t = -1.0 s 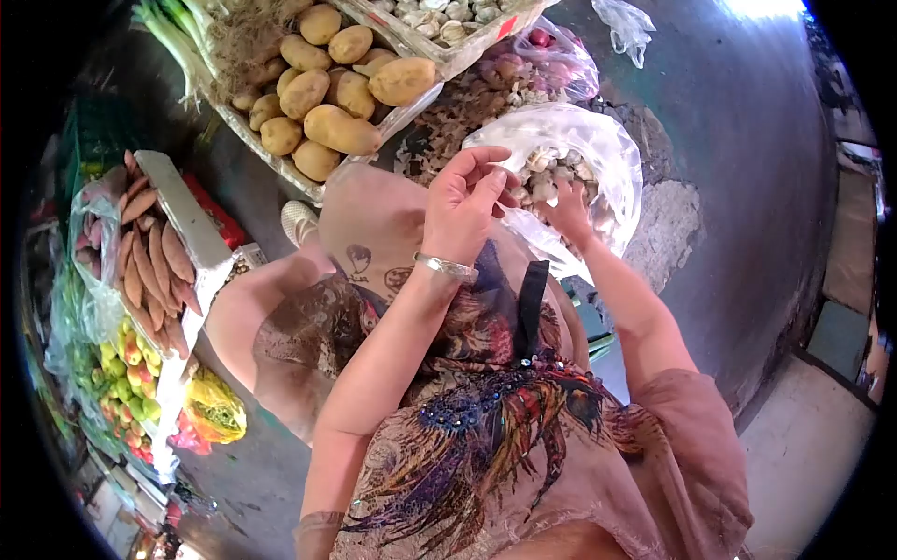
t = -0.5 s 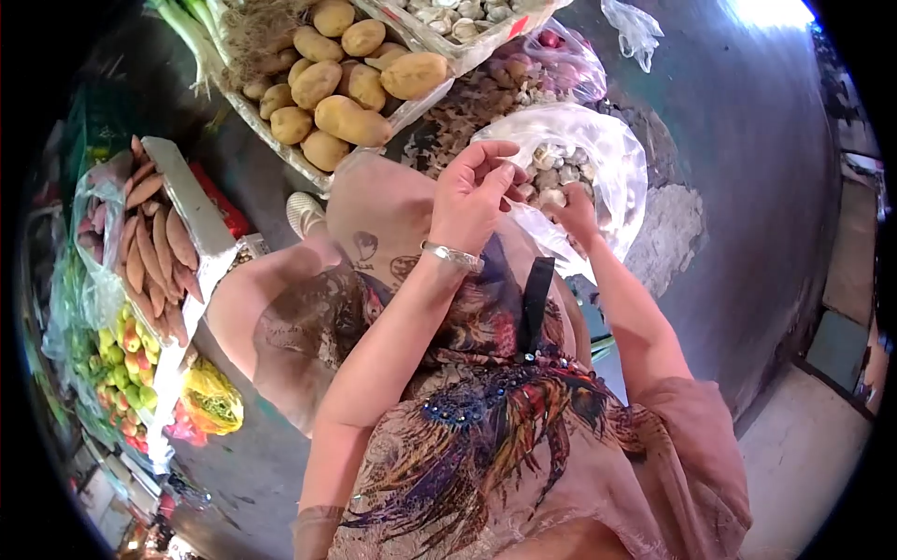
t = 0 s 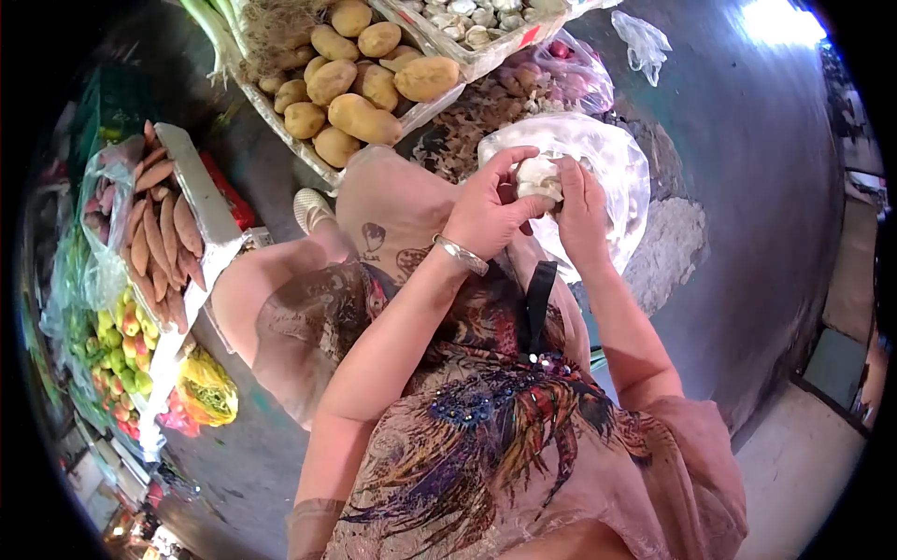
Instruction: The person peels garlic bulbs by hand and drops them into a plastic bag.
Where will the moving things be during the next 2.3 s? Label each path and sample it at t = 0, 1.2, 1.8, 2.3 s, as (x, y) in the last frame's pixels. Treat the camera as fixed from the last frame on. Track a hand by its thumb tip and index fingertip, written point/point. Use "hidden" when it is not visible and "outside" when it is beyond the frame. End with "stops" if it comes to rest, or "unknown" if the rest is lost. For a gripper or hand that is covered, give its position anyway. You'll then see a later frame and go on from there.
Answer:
left hand: (551, 201)/(540, 157) (550, 207)/(531, 142) (503, 163)/(509, 147) (512, 169)/(517, 152)
right hand: (564, 161)/(543, 169) (559, 158)/(550, 164) (561, 152)/(541, 153) (564, 195)/(563, 195)

